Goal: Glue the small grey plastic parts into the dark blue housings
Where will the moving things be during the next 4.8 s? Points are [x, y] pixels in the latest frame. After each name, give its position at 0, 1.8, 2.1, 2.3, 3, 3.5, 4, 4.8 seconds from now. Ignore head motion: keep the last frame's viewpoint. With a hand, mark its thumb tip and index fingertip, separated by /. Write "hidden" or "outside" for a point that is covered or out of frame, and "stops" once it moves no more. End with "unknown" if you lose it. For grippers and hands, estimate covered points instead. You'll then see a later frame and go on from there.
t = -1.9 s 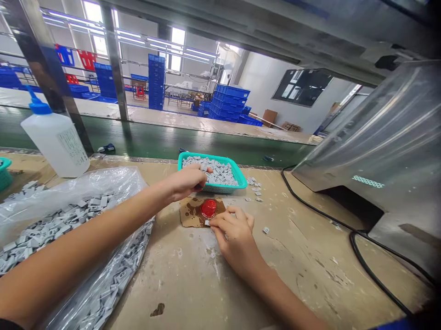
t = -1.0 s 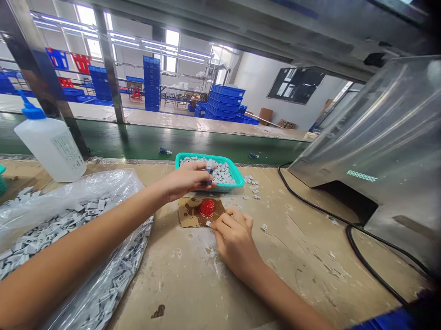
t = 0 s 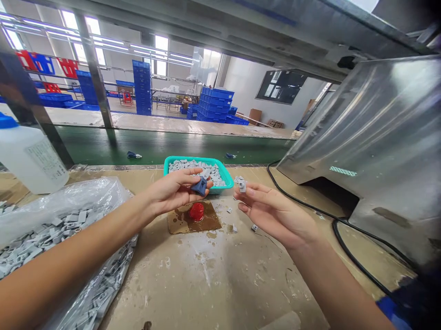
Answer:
white glue bottle with blue nozzle: [29, 156] [29, 156] [29, 156] [29, 156] [64, 135] [161, 273] [170, 283] [163, 283]
dark blue housing: [201, 183] [147, 124] [147, 124] [147, 124] [147, 124] [147, 124] [147, 124] hidden
dark blue housing: [134, 155] [134, 155] [106, 138] [120, 151] [164, 195] stops
small grey plastic part: [240, 184] hidden hidden hidden [253, 169] hidden hidden hidden
left hand: [202, 179]/[206, 169] [137, 146]/[135, 143] [111, 150]/[106, 148] [139, 161]/[136, 162] [94, 141]/[56, 118] [189, 270]/[175, 228] [197, 278]/[176, 259] [196, 267]/[179, 249]

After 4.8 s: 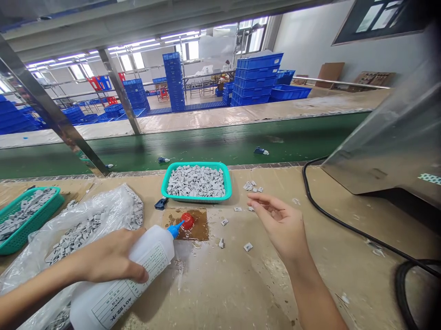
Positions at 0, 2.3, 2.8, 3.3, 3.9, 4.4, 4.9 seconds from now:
white glue bottle with blue nozzle: [130, 276] [125, 163] stops
dark blue housing: hidden hidden [80, 143] [152, 208] [154, 246] [155, 253] [140, 233]
small grey plastic part: hidden hidden hidden hidden [160, 247] [166, 250] [194, 210]
left hand: [145, 273]/[146, 254] [124, 145]/[125, 142] [70, 138]/[84, 138] [162, 204]/[168, 202] [165, 255]/[169, 248] [171, 258]/[163, 262] [146, 214]/[151, 225]

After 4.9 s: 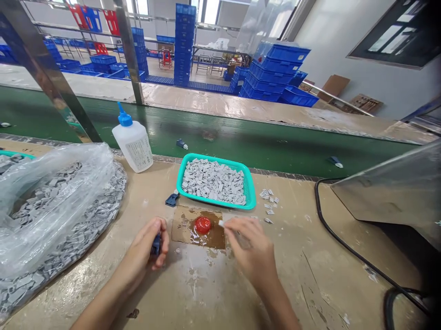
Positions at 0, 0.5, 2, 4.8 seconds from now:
dark blue housing: [156, 244] [167, 227] [177, 253] hidden
small grey plastic part: [221, 223] [220, 223] [185, 247] hidden
left hand: [165, 221]/[169, 233] [168, 229]/[166, 209] [186, 262]/[186, 255] [78, 111]/[78, 109]
right hand: [227, 230]/[221, 230] [227, 224]/[221, 227] [195, 253]/[184, 253] unknown

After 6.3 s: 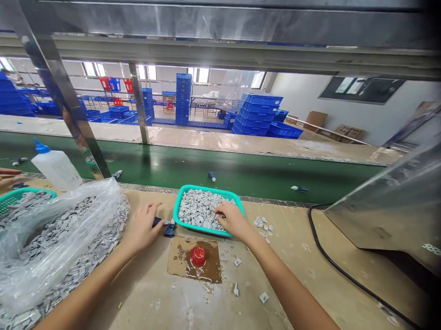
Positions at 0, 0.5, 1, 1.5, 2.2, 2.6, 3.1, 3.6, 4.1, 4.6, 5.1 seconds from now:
dark blue housing: [212, 176] [212, 176] [212, 176] [212, 176] [181, 196] [181, 249] [176, 261] [168, 245] [169, 251] [173, 252] [171, 229]
small grey plastic part: hidden hidden hidden [220, 253] [216, 253] [215, 247] [190, 262] [177, 253] [180, 261] [184, 258] [177, 239]
left hand: [163, 218]/[164, 204] [211, 231]/[213, 228] [197, 272]/[196, 267] [179, 173]/[187, 159] [184, 197]/[180, 195] [187, 259]/[187, 248] [188, 273]/[189, 260] [175, 248]/[182, 230] [178, 252]/[179, 240] [180, 256]/[172, 249] [173, 229]/[169, 224]
right hand: [222, 216]/[215, 217] [210, 231]/[205, 238] [200, 270]/[193, 273] [228, 253]/[223, 257] [224, 253]/[217, 257] [222, 252]/[217, 252] [196, 267]/[193, 263] [190, 277]/[177, 254] [230, 264]/[229, 247] [237, 256]/[233, 249] [229, 215]/[220, 212]

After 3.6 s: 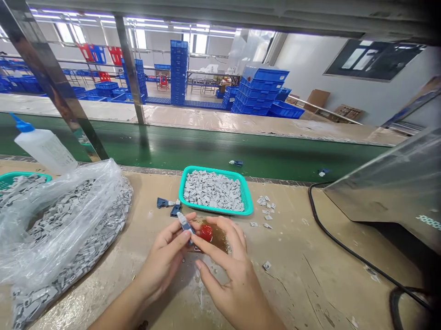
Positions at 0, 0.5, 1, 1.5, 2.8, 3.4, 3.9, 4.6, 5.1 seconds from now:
dark blue housing: [187, 226] [191, 233] [197, 234] [189, 211] [123, 149] [123, 149] [123, 149] [123, 149] hidden
dark blue housing: [236, 163] [236, 163] [236, 163] [236, 163] [211, 170] [201, 255] [180, 230] [167, 216] [152, 203]
small grey plastic part: [191, 233] [194, 241] [199, 237] [189, 220] hidden hidden hidden hidden hidden
small grey plastic part: hidden hidden hidden hidden [242, 203] [232, 217] [225, 229] [225, 229] [223, 225]
left hand: [189, 228]/[193, 211] [192, 232]/[191, 221] [196, 236]/[186, 230] [185, 210]/[179, 206] [208, 182]/[208, 176] [222, 271]/[207, 261] [189, 245]/[192, 227] [160, 220]/[162, 209] [162, 204]/[158, 201]
right hand: [207, 255]/[192, 235] [245, 241]/[242, 226] [250, 234]/[244, 227] [236, 195]/[226, 192] [245, 205]/[240, 206] unknown

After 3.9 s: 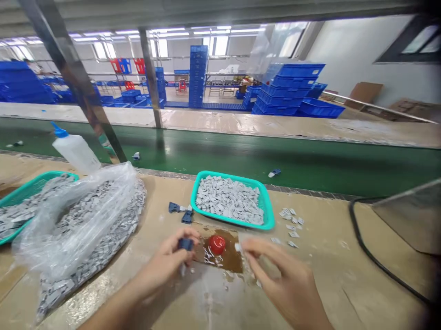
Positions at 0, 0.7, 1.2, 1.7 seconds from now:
dark blue housing: [185, 246] [171, 228] [160, 215] [200, 258]
left hand: [197, 259]/[201, 240] [168, 229]/[171, 216] [171, 212]/[167, 208] [205, 260]/[207, 250]
right hand: [251, 255]/[244, 252] [248, 246]/[240, 250] [247, 243]/[240, 247] [247, 247]/[240, 251]

